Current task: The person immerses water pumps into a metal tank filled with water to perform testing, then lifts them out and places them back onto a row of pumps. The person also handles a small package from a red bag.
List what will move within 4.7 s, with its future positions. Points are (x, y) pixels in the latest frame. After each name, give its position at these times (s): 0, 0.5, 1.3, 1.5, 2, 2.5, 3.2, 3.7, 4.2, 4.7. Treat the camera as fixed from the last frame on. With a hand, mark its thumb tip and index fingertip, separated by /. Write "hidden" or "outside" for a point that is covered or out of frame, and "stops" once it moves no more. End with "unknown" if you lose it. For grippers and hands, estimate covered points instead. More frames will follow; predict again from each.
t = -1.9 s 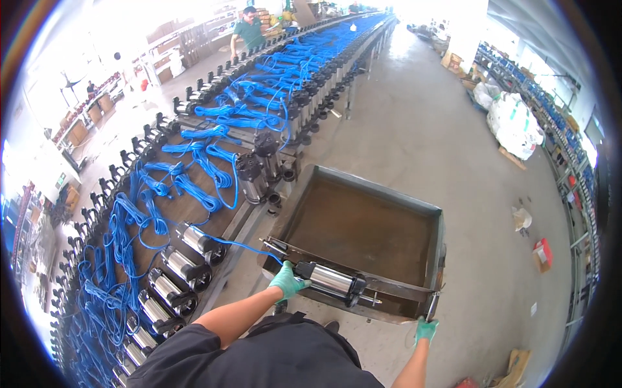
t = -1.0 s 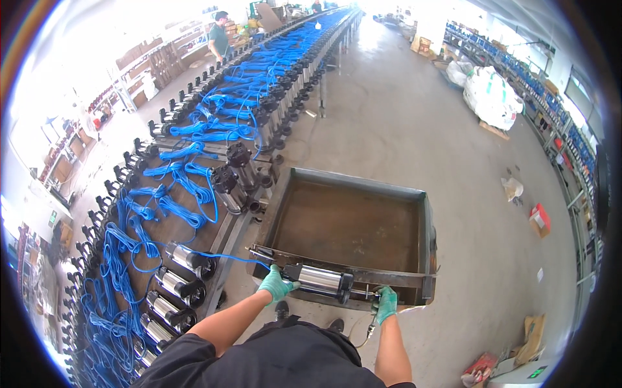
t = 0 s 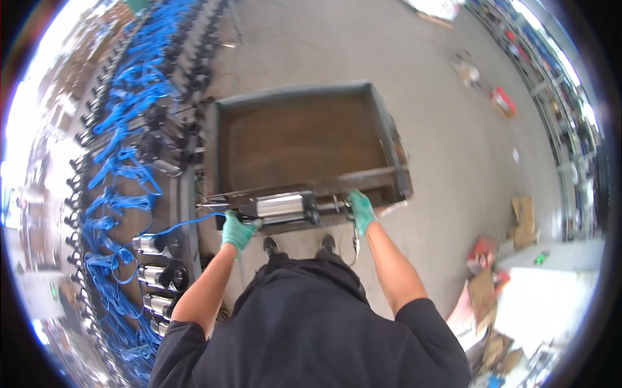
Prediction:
steel and black water pump with blue cable: (280, 208) (281, 210) (286, 208) (296, 211) (298, 212) stops
metal air nozzle with hose: (352, 215) (408, 183) (398, 191) stops
metal T-handle air fitting: (212, 205) (212, 205) (215, 209) (225, 206) (219, 217) (226, 217) (229, 215) (233, 216) (238, 216) (238, 217)
left hand: (262, 221)/(244, 213) (261, 223)/(246, 211) (217, 210)/(217, 208) (223, 200)/(223, 202) (215, 215)/(217, 214) (220, 213)/(226, 211) (224, 207)/(231, 209) (231, 213)/(236, 208) (237, 223)/(236, 208) (237, 223)/(237, 218)
right hand: (354, 195)/(352, 199) (409, 186)/(410, 183) (310, 186)/(311, 180) (312, 193)/(313, 191) (310, 192)/(313, 190) (308, 183)/(314, 182) stops

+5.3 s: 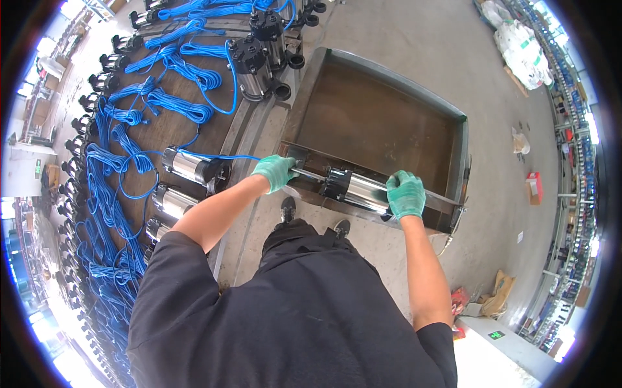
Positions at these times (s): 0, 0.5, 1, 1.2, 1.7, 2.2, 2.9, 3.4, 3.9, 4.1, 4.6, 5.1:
metal air nozzle with hose: (458, 220) (458, 220) (458, 220) (458, 220) (458, 220) (458, 220) (451, 223) (376, 195) (266, 182) (273, 180) stops
left hand: (296, 178)/(293, 168) (301, 177)/(302, 162) (298, 179)/(289, 169) (299, 179)/(290, 175) (297, 177)/(298, 163) (289, 166)/(297, 162) (277, 173)/(273, 159) (369, 171)/(366, 157) (259, 148)/(267, 161) (274, 146)/(277, 159) (280, 151)/(285, 163) (282, 151)/(285, 161)

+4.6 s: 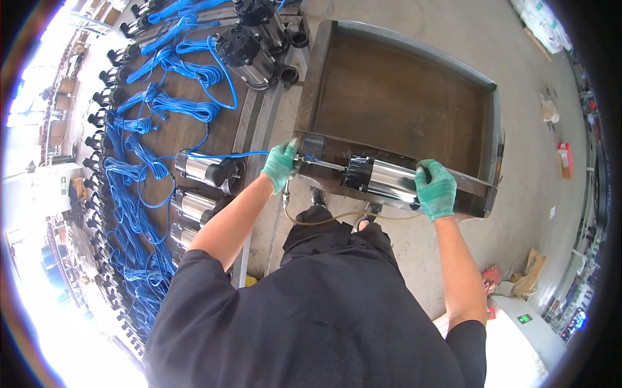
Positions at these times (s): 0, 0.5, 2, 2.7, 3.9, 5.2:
steel and black water pump with blue cable: (391, 181) (388, 181) (382, 175) (425, 180) (395, 122) (394, 125)
metal air nozzle with hose: (289, 175) (288, 174) (488, 205) (498, 171) stops
metal T-handle air fitting: (323, 163) (323, 163) (323, 163) (349, 149) (354, 111) (353, 111)
left hand: (296, 139)/(303, 151) (298, 139)/(303, 149) (281, 164)/(276, 154) (256, 139)/(256, 134) (340, 117)/(333, 125) (328, 114)/(317, 124)
right hand: (421, 168)/(422, 166) (420, 167)/(421, 166) (476, 217)/(482, 213) (465, 183)/(462, 181) (420, 129)/(424, 118) (477, 155)/(477, 161)

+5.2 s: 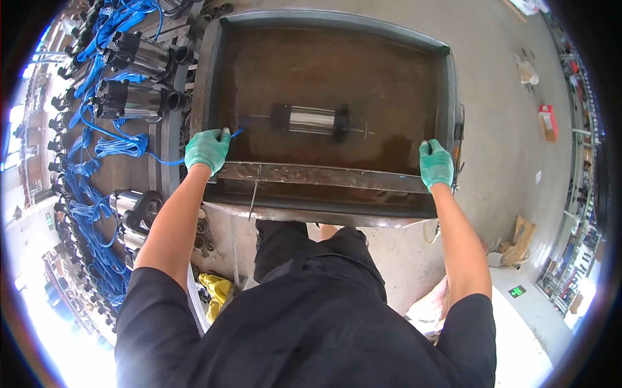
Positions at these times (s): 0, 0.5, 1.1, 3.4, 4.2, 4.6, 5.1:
steel and black water pump with blue cable: (311, 120) (311, 120) (311, 120) (305, 123) (304, 124) (305, 121) (295, 125)
metal T-handle air fitting: (259, 116) (259, 116) (259, 116) hidden hidden hidden (233, 108)
left hand: (227, 128)/(222, 139) (227, 127)/(222, 139) (226, 128)/(221, 139) (307, 135)/(305, 125) (309, 136)/(305, 127) (311, 131)/(306, 124) (308, 144)/(291, 143)
right hand: (427, 141)/(429, 147) (427, 142)/(429, 147) (427, 142)/(429, 147) (422, 141)/(421, 147) (421, 142)/(421, 146) (422, 139)/(421, 146) (409, 144)/(408, 142)

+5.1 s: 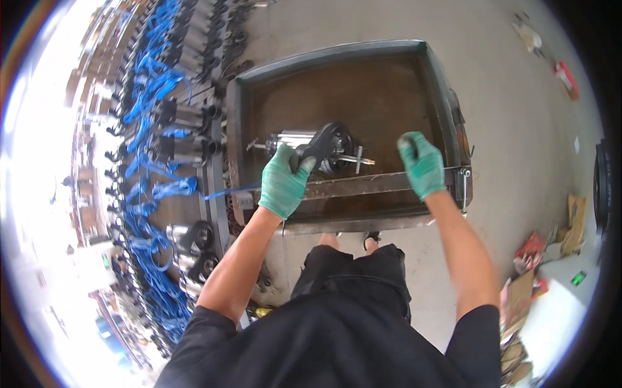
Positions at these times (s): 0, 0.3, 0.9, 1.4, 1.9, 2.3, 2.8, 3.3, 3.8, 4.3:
steel and black water pump with blue cable: (299, 147) (278, 183) (311, 212) (318, 202) (344, 191) (334, 197) (325, 201) (309, 218) stops
metal T-handle air fitting: (257, 145) (234, 173) (266, 206) (289, 187) (309, 174) (312, 177) (293, 185) (306, 165) hidden hidden
red plastic bag of snacks: hidden hidden hidden (152, 267) (152, 267) (152, 267) (152, 267) (155, 260) (156, 266) (164, 258)
left hand: (311, 160)/(297, 162) (323, 190)/(307, 188) (361, 217)/(351, 207) (264, 216)/(263, 203) (276, 191)/(279, 191) (272, 209)/(271, 194) (260, 214)/(260, 202) (143, 274)/(135, 274) (174, 289)/(167, 280) (179, 290)/(170, 282)
right hand: (401, 140)/(404, 140) (364, 173)/(366, 174) (386, 188)/(385, 196) (398, 200)/(400, 193) (421, 183)/(415, 173) (406, 189)/(408, 184) (404, 195)/(406, 191) (388, 225)/(391, 217) (195, 277)/(199, 274) (167, 233)/(172, 229)

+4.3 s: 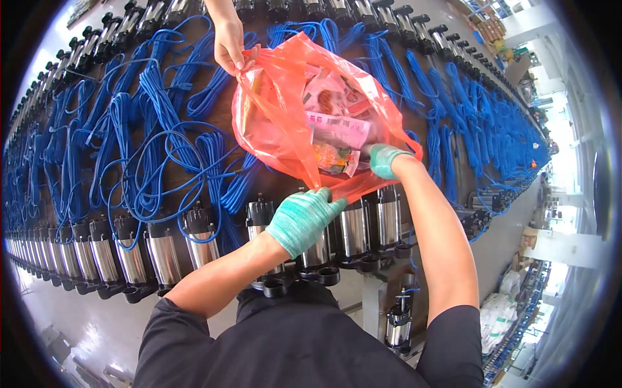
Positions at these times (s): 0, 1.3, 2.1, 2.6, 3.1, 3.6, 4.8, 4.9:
red plastic bag of snacks: (321, 118) (319, 123) (320, 116) (323, 117) (344, 127) (344, 127) hidden hidden
blue and green snack packet: hidden hidden hidden hidden (495, 92) (417, 199) (393, 301) (387, 302)
blue and green snack packet: hidden hidden hidden hidden (473, 107) (404, 198) (342, 155) (342, 155)
left hand: (322, 214)/(340, 200) (322, 218)/(338, 197) (262, 264)/(262, 243) (280, 273)/(283, 253) (284, 262)/(289, 243) (302, 265)/(306, 248) (388, 294)/(390, 288) (388, 305)/(388, 285)
right hand: (380, 164)/(372, 159) (355, 163)/(366, 141) (366, 158)/(371, 141) (370, 137)/(366, 132) (524, 127)/(523, 120) (430, 197)/(428, 193) (392, 318)/(404, 316) (383, 325)/(395, 324)

